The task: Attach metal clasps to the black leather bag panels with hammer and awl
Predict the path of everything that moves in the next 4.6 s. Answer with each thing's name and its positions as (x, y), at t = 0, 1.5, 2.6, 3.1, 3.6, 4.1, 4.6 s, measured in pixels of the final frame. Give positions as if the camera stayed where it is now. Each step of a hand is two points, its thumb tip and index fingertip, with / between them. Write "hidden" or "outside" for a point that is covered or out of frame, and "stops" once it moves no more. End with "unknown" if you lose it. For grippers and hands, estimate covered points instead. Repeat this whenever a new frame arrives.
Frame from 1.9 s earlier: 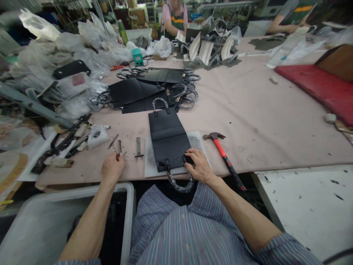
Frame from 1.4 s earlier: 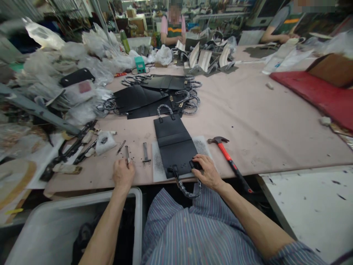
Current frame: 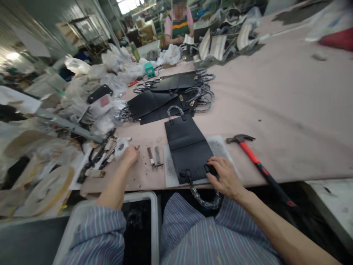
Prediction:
red and black claw hammer: (255, 161) (255, 161) (250, 155) (232, 178) (256, 159) (263, 168) (263, 168)
thin metal awl punch: (136, 148) (192, 164) (197, 165) (197, 166) (197, 167) (202, 174) (143, 157)
left hand: (139, 151)/(138, 152) (194, 164)/(194, 164) (197, 168)/(200, 168) (197, 169)/(201, 168) (198, 169)/(201, 167) (200, 172)/(203, 172) (149, 158)/(148, 161)
right hand: (209, 174)/(207, 166) (210, 175)/(208, 166) (245, 168)/(250, 175) (243, 178)/(250, 186) (253, 163)/(253, 166) (207, 173)/(202, 164) (207, 173)/(203, 164)

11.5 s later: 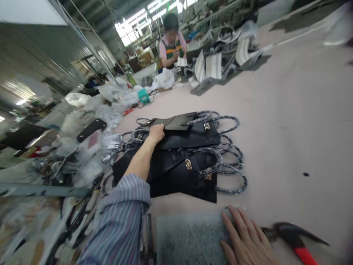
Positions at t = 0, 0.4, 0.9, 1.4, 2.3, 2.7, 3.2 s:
black leather bag panel with clasp: (172, 122) (170, 130) (175, 180) (182, 213) (192, 216) (197, 218) (200, 221)
left hand: (164, 132)/(162, 129) (168, 141)/(168, 138) (158, 203)/(164, 190) (173, 262)/(176, 247) outside outside outside

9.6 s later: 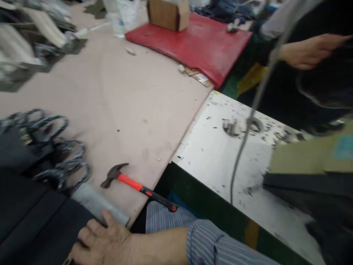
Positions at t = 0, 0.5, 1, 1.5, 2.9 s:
right hand: outside/(78, 249) outside/(75, 254) outside/(76, 253) outside/(75, 254) outside/(72, 255)

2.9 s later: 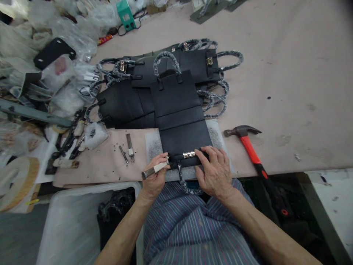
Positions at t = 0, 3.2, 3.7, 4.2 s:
red and black claw hammer: (255, 159) (241, 148) (266, 156) (266, 156)
flat metal chisel punch: (156, 169) (170, 156) (167, 157) (156, 161)
right hand: (197, 167)/(194, 150) (243, 159)/(247, 169) (221, 159)/(221, 145) (200, 162)/(199, 146)

